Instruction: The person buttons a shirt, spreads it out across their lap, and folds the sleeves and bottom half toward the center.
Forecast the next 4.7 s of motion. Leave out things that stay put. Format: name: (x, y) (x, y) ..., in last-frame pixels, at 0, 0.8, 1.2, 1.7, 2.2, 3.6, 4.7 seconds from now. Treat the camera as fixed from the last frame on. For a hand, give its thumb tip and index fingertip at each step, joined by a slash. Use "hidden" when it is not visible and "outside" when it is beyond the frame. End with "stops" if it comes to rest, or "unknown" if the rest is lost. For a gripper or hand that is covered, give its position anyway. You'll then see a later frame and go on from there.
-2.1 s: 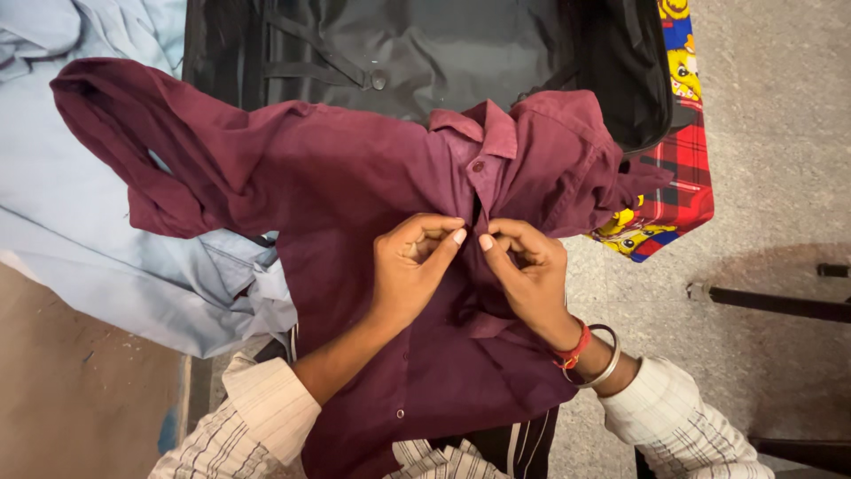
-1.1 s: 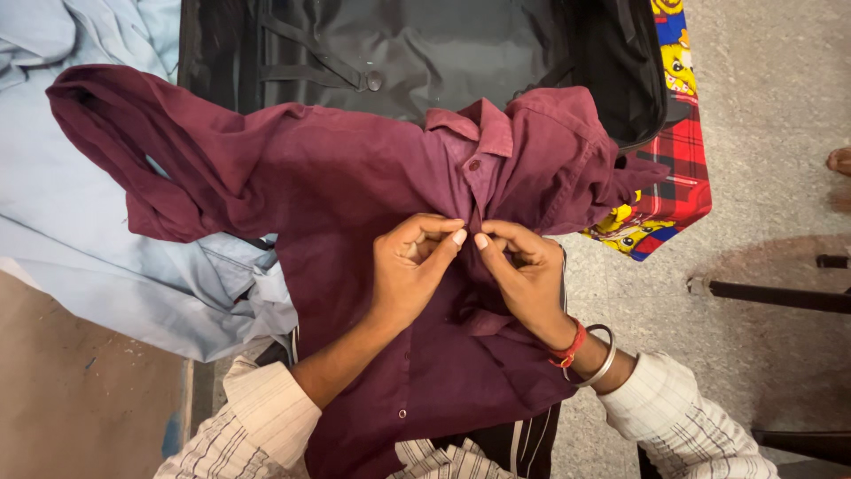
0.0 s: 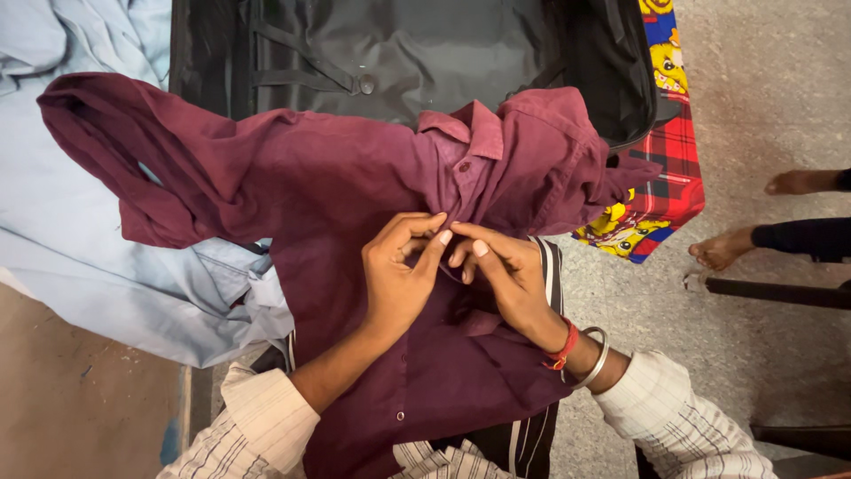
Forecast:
left hand: (444, 231)/(443, 215) (447, 233)/(449, 214) (447, 231)/(447, 217) (450, 237)/(452, 230) (447, 240)/(445, 224) (414, 253)/(429, 222) (434, 264)/(441, 248)
right hand: (477, 244)/(456, 227) (469, 245)/(463, 224) (470, 245)/(462, 226) (467, 240)/(467, 233) (468, 241)/(465, 239) (472, 258)/(474, 255) (469, 263)/(471, 250)

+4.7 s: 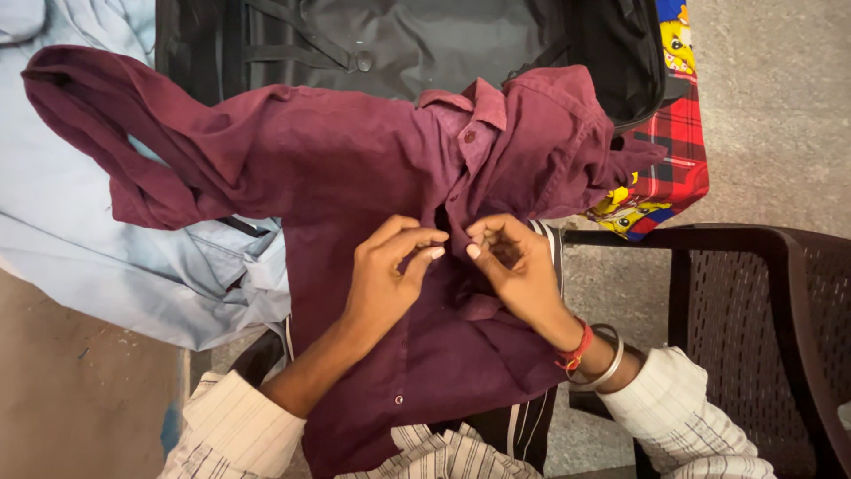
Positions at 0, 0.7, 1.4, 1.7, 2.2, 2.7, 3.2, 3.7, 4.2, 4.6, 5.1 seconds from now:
left hand: (435, 251)/(441, 234) (448, 255)/(448, 241) (451, 258)/(448, 243) (449, 257)/(448, 241) (465, 271)/(449, 239) (445, 254)/(446, 237) (444, 259)/(442, 242) (422, 233)/(419, 224) (434, 264)/(423, 235) (430, 261)/(418, 247) (426, 253)/(420, 243)
right hand: (470, 250)/(472, 237) (472, 253)/(480, 242) (465, 258)/(471, 252) (468, 255)/(471, 249) (470, 251)/(474, 244) (465, 256)/(470, 245) (461, 261)/(471, 246) (456, 287)/(459, 257) (474, 264)/(474, 266) (473, 292)/(478, 300) (467, 278)/(470, 282)

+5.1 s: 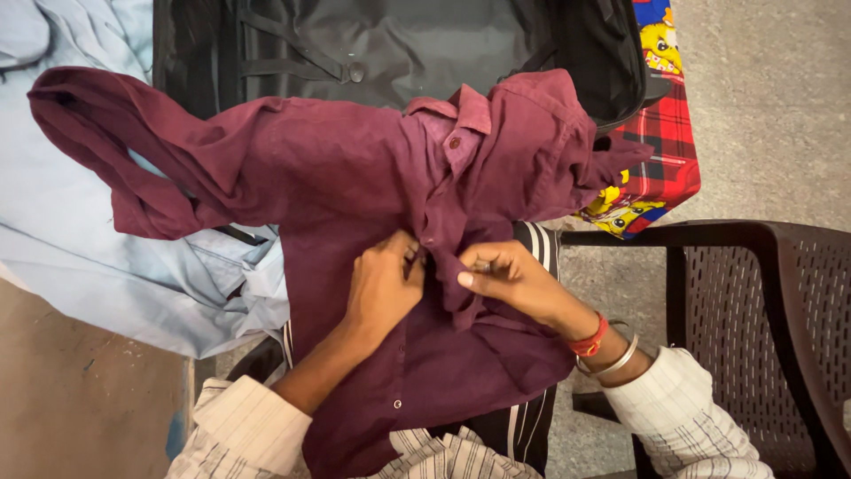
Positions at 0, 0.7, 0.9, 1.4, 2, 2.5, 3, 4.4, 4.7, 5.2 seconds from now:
left hand: (419, 257)/(413, 247) (445, 276)/(444, 258) (437, 267)/(438, 253) (438, 259)/(441, 243) (435, 256)/(435, 243) (439, 265)/(442, 252) (439, 264)/(441, 252) (449, 270)/(439, 250) (436, 265)/(434, 248) (440, 267)/(440, 249)
right hand: (460, 280)/(463, 283) (465, 265)/(473, 259) (475, 256)/(490, 259) (459, 259)/(466, 262) (461, 259)/(455, 255) (459, 262)/(451, 263) (461, 261)/(451, 259) (464, 258)/(449, 257) (462, 257)/(446, 259) (452, 271)/(453, 264)

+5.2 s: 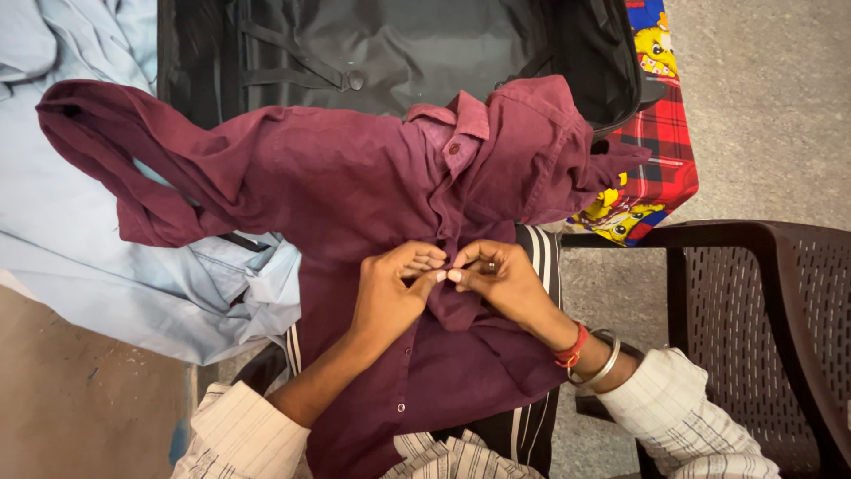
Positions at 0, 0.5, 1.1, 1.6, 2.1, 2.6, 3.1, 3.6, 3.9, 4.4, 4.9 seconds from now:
left hand: (441, 271)/(440, 253) (440, 274)/(439, 258) (444, 272)/(442, 256) (443, 267)/(440, 251) (427, 250)/(420, 235) (439, 278)/(429, 259) (416, 270)/(420, 262) (429, 263)/(423, 236) (427, 258)/(427, 237) (424, 254)/(427, 242) (423, 260)/(432, 249)
right hand: (453, 275)/(453, 268) (451, 276)/(454, 274) (453, 276)/(455, 268) (454, 272)/(455, 271) (441, 310)/(449, 276) (472, 253)/(465, 248) (472, 255)/(478, 228) (493, 247)/(492, 227) (491, 254)/(486, 240) (470, 265)/(465, 250) (467, 283)/(455, 270)

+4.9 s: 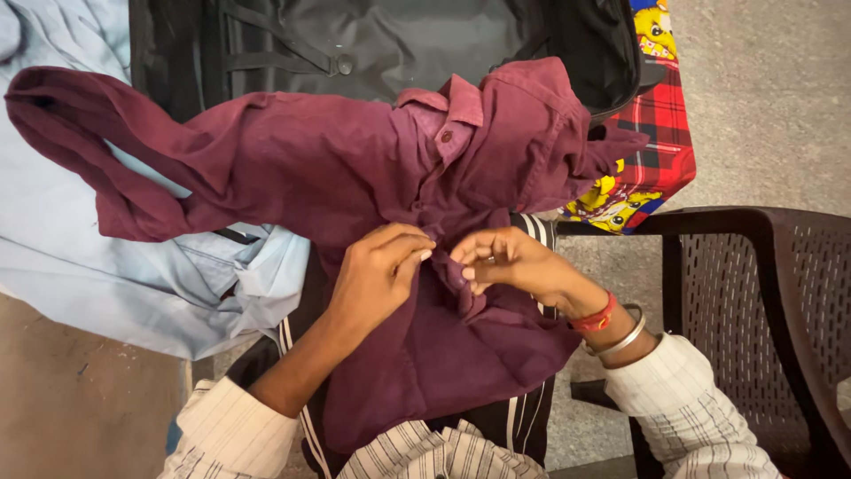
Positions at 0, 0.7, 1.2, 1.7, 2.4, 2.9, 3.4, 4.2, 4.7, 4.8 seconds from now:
left hand: (419, 253)/(429, 242) (429, 254)/(432, 244) (438, 261)/(434, 250) (437, 261)/(433, 252) (425, 253)/(430, 239) (437, 260)/(433, 240) (419, 248)/(421, 243) (433, 264)/(431, 245) stops
right hand: (465, 276)/(452, 263) (463, 253)/(462, 243) (461, 257)/(464, 238) (461, 257)/(463, 240) (468, 250)/(464, 239) (474, 243)/(461, 233) (468, 249)/(456, 236) (451, 269)/(451, 258) (460, 266)/(457, 259) (460, 264)/(459, 258)

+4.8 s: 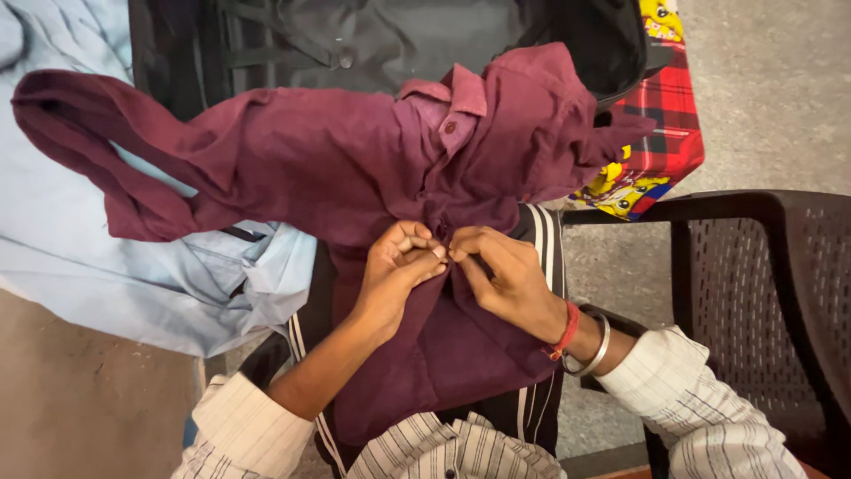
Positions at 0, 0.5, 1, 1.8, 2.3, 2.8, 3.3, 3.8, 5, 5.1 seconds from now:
left hand: (436, 253)/(428, 237) (441, 252)/(428, 241) (452, 261)/(442, 243) (420, 229)/(405, 227) (436, 294)/(402, 250) (426, 253)/(413, 235) (424, 236)/(410, 222) (438, 243)/(430, 222) (430, 236)/(427, 224) (429, 235)/(426, 223)
right hand: (462, 257)/(460, 251) (462, 253)/(470, 254) (462, 250)/(472, 242) (462, 242)/(449, 242) (467, 237)/(455, 233) (472, 251)/(454, 210) (466, 249)/(471, 201) (464, 250)/(471, 221) (464, 260)/(464, 230) (467, 254)/(466, 229)

